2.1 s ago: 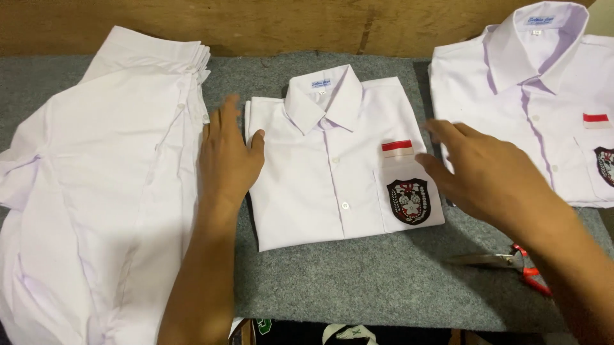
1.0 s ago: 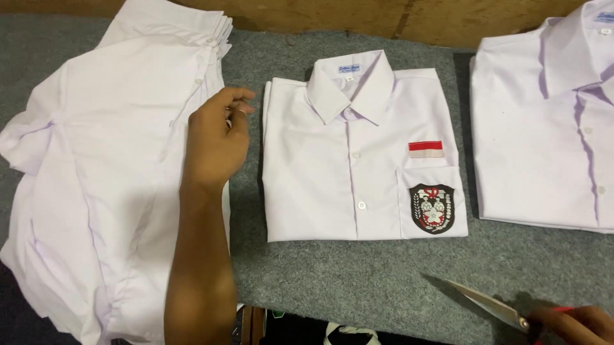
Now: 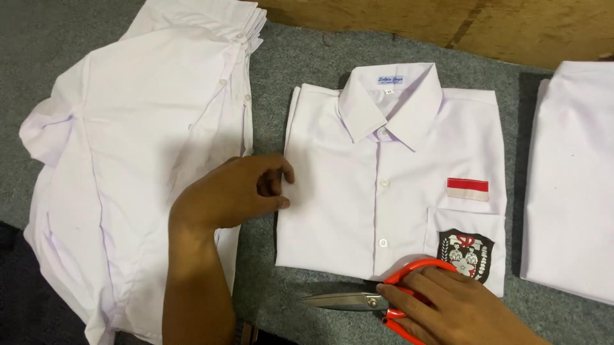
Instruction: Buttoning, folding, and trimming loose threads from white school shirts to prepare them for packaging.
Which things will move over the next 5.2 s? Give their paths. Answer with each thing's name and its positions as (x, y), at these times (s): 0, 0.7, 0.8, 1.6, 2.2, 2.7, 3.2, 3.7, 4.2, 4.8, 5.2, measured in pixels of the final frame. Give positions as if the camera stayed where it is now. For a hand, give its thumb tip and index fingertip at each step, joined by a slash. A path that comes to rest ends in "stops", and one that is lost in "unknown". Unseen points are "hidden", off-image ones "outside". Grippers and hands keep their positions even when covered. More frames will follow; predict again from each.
red-handled scissors: (380, 303) (380, 301) (380, 301) (381, 303) (383, 313) (382, 312) (382, 333) stops
left hand: (283, 202)/(288, 191) (275, 176)/(277, 183) (273, 170)/(276, 179) (297, 144)/(286, 154) (296, 145)/(285, 154) (297, 147)/(286, 153) (296, 146)/(275, 128) (308, 144)/(279, 113) (341, 170)/(324, 90) (403, 201)/(370, 121) (419, 230)/(402, 142)
right hand: (394, 314)/(383, 288) (400, 313)/(383, 285) (401, 315)/(383, 286) (399, 318)/(384, 289) (402, 323)/(386, 298) (399, 323)/(384, 298) (417, 344)/(386, 317) (489, 207)/(506, 185) (461, 166)/(460, 134) (409, 172)/(433, 111) (402, 156)/(426, 110)

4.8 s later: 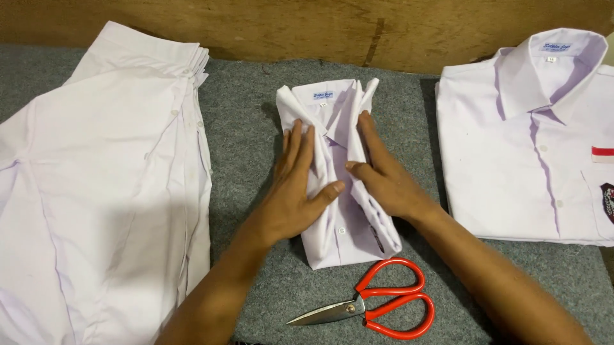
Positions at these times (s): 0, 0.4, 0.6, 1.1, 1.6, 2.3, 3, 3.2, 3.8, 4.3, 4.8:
left hand: (347, 184)/(311, 128) (364, 207)/(339, 140) (373, 238)/(365, 162) (357, 219)/(360, 220) (380, 245)/(383, 244) (385, 257)/(407, 231) (387, 254)/(399, 229) (328, 174)/(318, 131) (372, 280)/(379, 180) (267, 259)/(271, 202) (283, 278)/(272, 265)
right hand: (349, 163)/(359, 114) (342, 152)/(354, 115) (335, 107)/(368, 74) (283, 105)/(300, 70) (302, 104)/(303, 79) (299, 100)/(300, 91) (310, 96)/(314, 68) (320, 120)/(347, 85) (358, 119)/(378, 71) (408, 112)/(404, 93) (394, 101)/(399, 100)

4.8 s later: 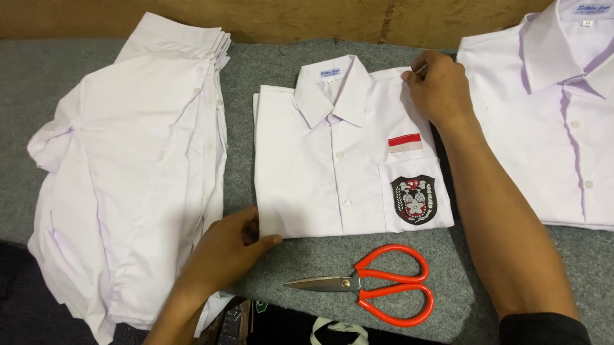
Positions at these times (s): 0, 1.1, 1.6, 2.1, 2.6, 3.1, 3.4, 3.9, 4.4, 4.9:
folded white school shirt with badge: (349, 155) (348, 153) (350, 158) (572, 115) outside outside outside stops
left hand: (281, 236)/(275, 226) (266, 102)/(251, 103) (283, 121)/(278, 112) (444, 71)/(445, 55) (507, 77)/(507, 61) (506, 86)/(495, 36) outside (578, 64)/(582, 18) (575, 66)/(568, 25) (597, 187)/outside
right hand: (408, 75)/(413, 74) (402, 78)/(424, 91) (413, 110)/(427, 95) outside outside outside outside (613, 29)/outside (595, 33)/outside outside

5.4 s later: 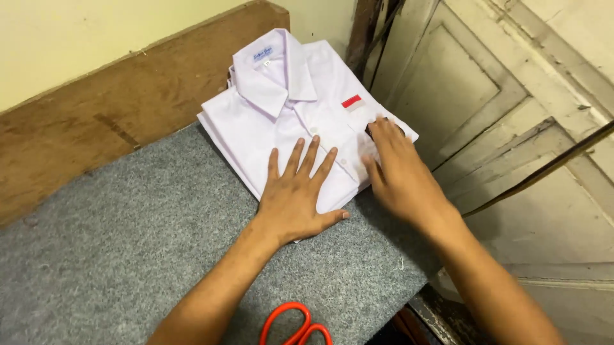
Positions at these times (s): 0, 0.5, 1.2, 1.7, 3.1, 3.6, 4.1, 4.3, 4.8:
loose white thread: (400, 265) (400, 265) (400, 265) (400, 265) (487, 237) (445, 265) (483, 236) (483, 227) hidden
left hand: (347, 214)/(334, 149) (339, 214)/(333, 152) (341, 212)/(336, 157) (341, 212)/(336, 157) (343, 214)/(335, 161) (343, 213)/(336, 161) (343, 214)/(335, 162) (343, 213)/(335, 162) (338, 223)/(333, 164)
right hand: (361, 162)/(367, 127) (368, 227)/(372, 191) (421, 226)/(429, 188) (423, 292)/(422, 257) (494, 243)/(494, 240) (443, 268)/(441, 277) (480, 243)/(473, 244) (477, 242)/(471, 249) (482, 240)/(478, 241)

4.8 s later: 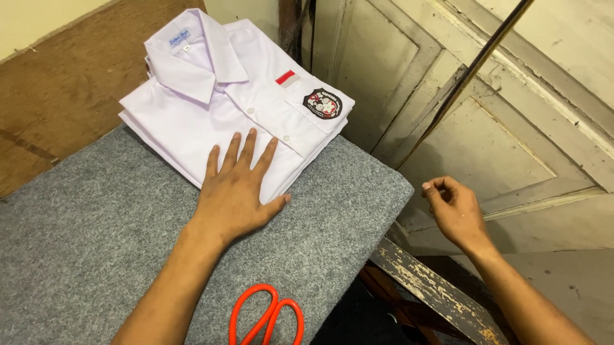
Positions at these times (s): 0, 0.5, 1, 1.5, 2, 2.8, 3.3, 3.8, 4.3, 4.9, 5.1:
folded white school shirt with badge: (238, 105) (238, 105) (238, 115) (229, 115) (215, 120) (192, 134) outside stops
stack of folded white shirts: (160, 153) (160, 153) (253, 219) (248, 221) (237, 229) (236, 234) (268, 204) stops
left hand: (288, 199)/(273, 142) (142, 133)/(135, 139) (147, 116)/(129, 116) (185, 133)/(117, 109) (181, 144)/(96, 106) (150, 144)/(120, 131) (106, 207)/(72, 189) (80, 254)/(57, 231) outside outside outside
right hand: (426, 189)/(424, 192) (345, 162)/(361, 129) (323, 97)/(328, 97) (334, 94)/(328, 99) (327, 104)/(330, 92) (211, 78)/(211, 47) (149, 151)/(118, 127) (138, 271)/(121, 240) (140, 267)/(125, 235) outside outside

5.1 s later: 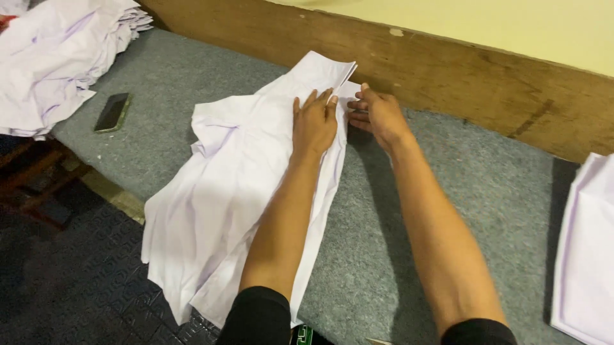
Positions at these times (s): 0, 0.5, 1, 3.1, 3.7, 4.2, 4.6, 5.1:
unfolded white shirt: (249, 187) (254, 180) (259, 181) (419, 276) (433, 254) stops
left hand: (335, 95)/(331, 89) (343, 133)/(336, 100) (342, 155)/(318, 106) outside (456, 294)/(467, 285) (432, 181)/(444, 172) (385, 164)/(389, 164) (373, 129)/(376, 127)
right hand: (361, 87)/(354, 98) (348, 92)/(336, 96) (342, 78)/(318, 81) (498, 154)/(509, 153) (491, 166)/(505, 152) (475, 154)/(508, 150) (474, 163)/(505, 155) (476, 166)/(505, 155)

